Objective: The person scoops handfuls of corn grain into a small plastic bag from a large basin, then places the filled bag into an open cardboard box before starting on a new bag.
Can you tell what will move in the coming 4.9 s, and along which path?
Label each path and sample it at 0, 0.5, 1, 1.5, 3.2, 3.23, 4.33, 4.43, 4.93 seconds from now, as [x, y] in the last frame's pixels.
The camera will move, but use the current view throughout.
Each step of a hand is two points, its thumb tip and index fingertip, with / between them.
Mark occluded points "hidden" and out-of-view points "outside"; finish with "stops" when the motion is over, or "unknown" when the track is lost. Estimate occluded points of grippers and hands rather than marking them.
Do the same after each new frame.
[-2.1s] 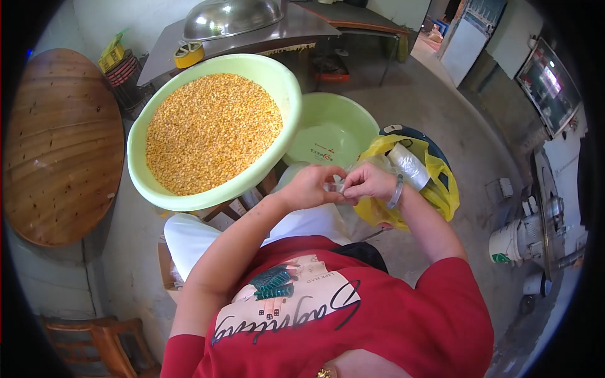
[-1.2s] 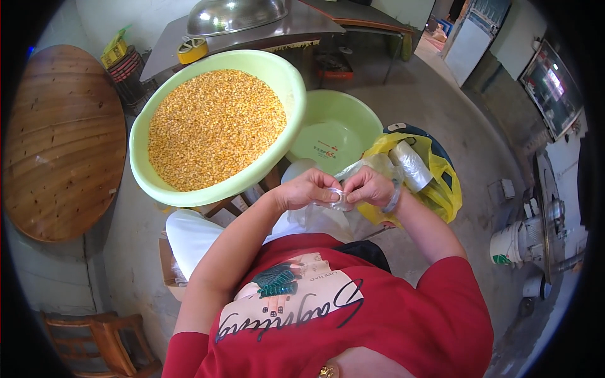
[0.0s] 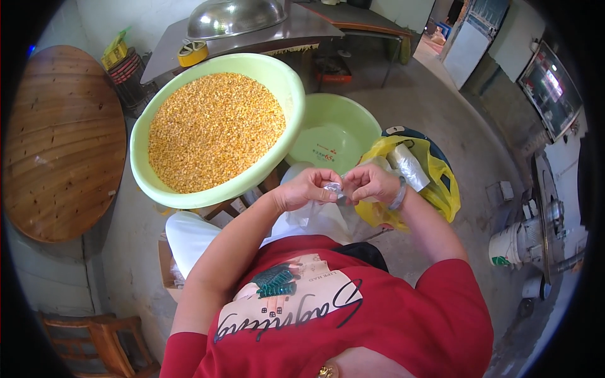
small clear plastic bag: [333, 193] [335, 195] [336, 196] [332, 189] [205, 135] [203, 131] [197, 130] stops
left hand: [335, 198]/[340, 189] [339, 202]/[339, 200] [338, 197]/[343, 199] [332, 191]/[334, 194] [205, 122]/[207, 120] [203, 120]/[205, 119] [190, 125]/[192, 123] stops
right hand: [352, 196]/[346, 191] [349, 202]/[347, 201] [350, 202]/[348, 202] [350, 181]/[350, 184] [221, 74]/[222, 79] [220, 76]/[221, 83] [196, 124]/[198, 126] stops

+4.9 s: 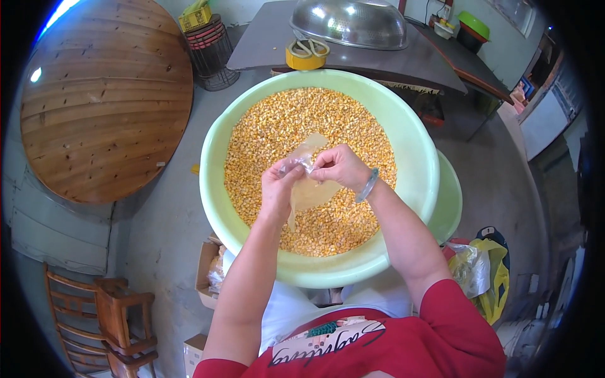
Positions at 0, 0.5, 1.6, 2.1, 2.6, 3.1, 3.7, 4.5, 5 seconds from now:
small clear plastic bag: [307, 174] [313, 160] [307, 173] [316, 170] [306, 161] [300, 173] [295, 173] [317, 171] [315, 171]
left hand: [299, 165]/[298, 158] [308, 170]/[304, 168] [295, 162]/[297, 164] [301, 172]/[301, 172] [306, 173]/[304, 169] [285, 164]/[290, 163] [266, 166]/[269, 168] [290, 167]/[288, 169] [300, 166]/[298, 162]
right hand: [310, 174]/[314, 174] [308, 173]/[311, 169] [315, 161]/[318, 159] [321, 154]/[316, 149] [325, 152]/[321, 150] [312, 168]/[310, 167] [316, 157]/[312, 159] [338, 143]/[337, 143] [304, 179]/[300, 179]

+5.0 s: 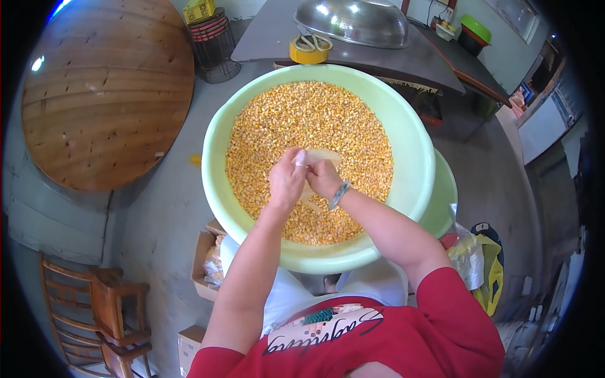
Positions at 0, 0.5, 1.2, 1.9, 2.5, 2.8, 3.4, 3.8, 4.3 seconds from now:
small clear plastic bag: [315, 161] [329, 143] [316, 149] [291, 166] [283, 163] [284, 157] [319, 166] [322, 150] [318, 154]
left hand: [301, 154]/[299, 151] [320, 171]/[319, 159] [296, 154]/[296, 162] [274, 150]/[282, 152] [252, 152]/[261, 145] [294, 152]/[286, 139] [324, 182]/[321, 168] [317, 166]/[309, 159] [315, 159]/[311, 152]
right hand: [304, 168]/[301, 168] [311, 149]/[327, 128] [327, 149]/[328, 129] [301, 185]/[292, 143] [315, 166]/[309, 168] [303, 193]/[296, 192] [302, 161]/[301, 162] [311, 151]/[307, 147] [320, 143]/[323, 142]

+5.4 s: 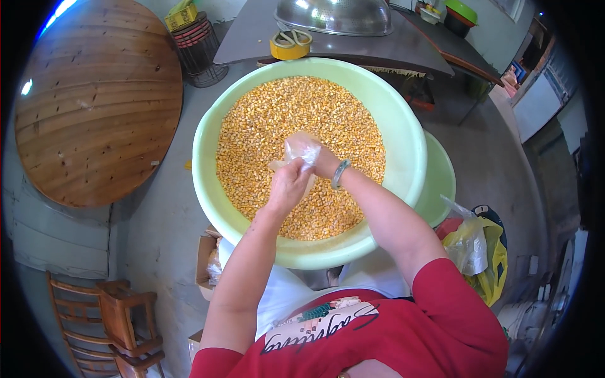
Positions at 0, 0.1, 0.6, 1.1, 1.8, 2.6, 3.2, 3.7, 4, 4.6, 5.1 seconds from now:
small clear plastic bag: [302, 154] [305, 148] [332, 148] [309, 170] [298, 194] [298, 205] [309, 182] [303, 187] [304, 188] [299, 186] [300, 178]
left hand: [311, 169]/[308, 170] [322, 178]/[316, 177] [322, 182]/[316, 183] [303, 168]/[284, 152] [274, 171]/[272, 168] [271, 176]/[266, 177] [280, 178]/[275, 178] [276, 177]/[275, 171] [280, 178]/[278, 178] [277, 177]/[274, 177] [280, 178]/[271, 179]
right hand: [297, 153]/[300, 152] [299, 145]/[305, 145] [333, 129]/[338, 129] [323, 144]/[309, 122] [304, 181]/[292, 171] [305, 190]/[301, 173] [329, 152]/[328, 147] [330, 205]/[329, 191] [332, 197]/[338, 192] [281, 173]/[284, 179] [315, 182]/[301, 178]

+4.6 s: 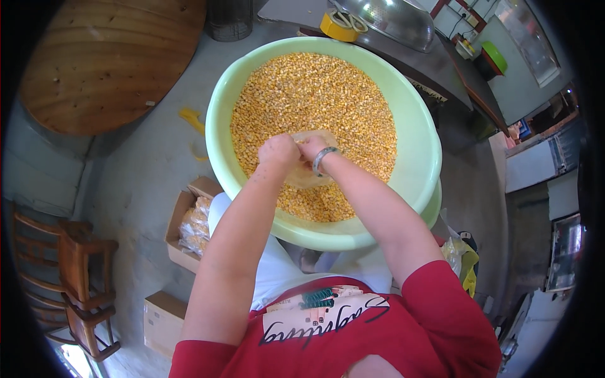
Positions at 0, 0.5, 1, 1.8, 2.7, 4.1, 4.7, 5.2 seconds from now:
small clear plastic bag: [310, 163] [313, 155] [316, 159] [318, 160] [314, 156] [317, 148] [311, 155] [316, 146]
left hand: [290, 148]/[286, 147] [293, 149]/[282, 148] [295, 142]/[285, 150] [298, 140]/[292, 138] [299, 137]/[290, 142] [289, 134]/[284, 138] [282, 136]/[280, 134] [283, 135]/[279, 135]
right hand: [294, 145]/[295, 151] [324, 164]/[311, 156] [336, 176]/[338, 172] [343, 150]/[349, 156] [319, 136]/[311, 137] [309, 186]/[319, 190] [298, 137]/[286, 133] [299, 184]/[295, 179]

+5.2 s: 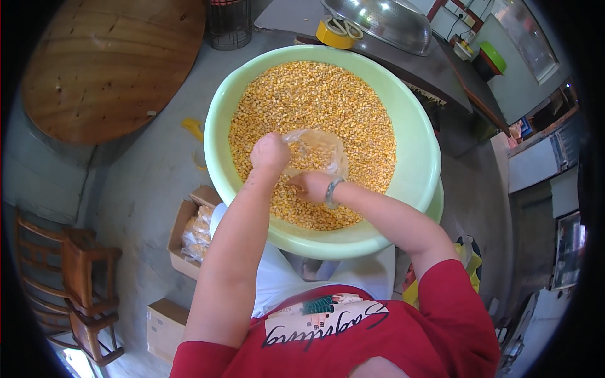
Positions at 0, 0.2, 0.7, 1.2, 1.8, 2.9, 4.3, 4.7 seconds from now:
left hand: [282, 145]/[278, 144] [285, 145]/[278, 146] [294, 147]/[282, 145] [286, 147]/[286, 149] [286, 146]/[284, 146] [275, 145]/[274, 144] [284, 145]/[277, 144] [287, 146]/[280, 145]
right hand: [299, 193]/[295, 188] [292, 207]/[292, 197] [296, 210]/[304, 215] [301, 144]/[302, 150] [313, 156]/[307, 160] [297, 193]/[306, 200] [290, 212]/[293, 203] [291, 211]/[302, 213]

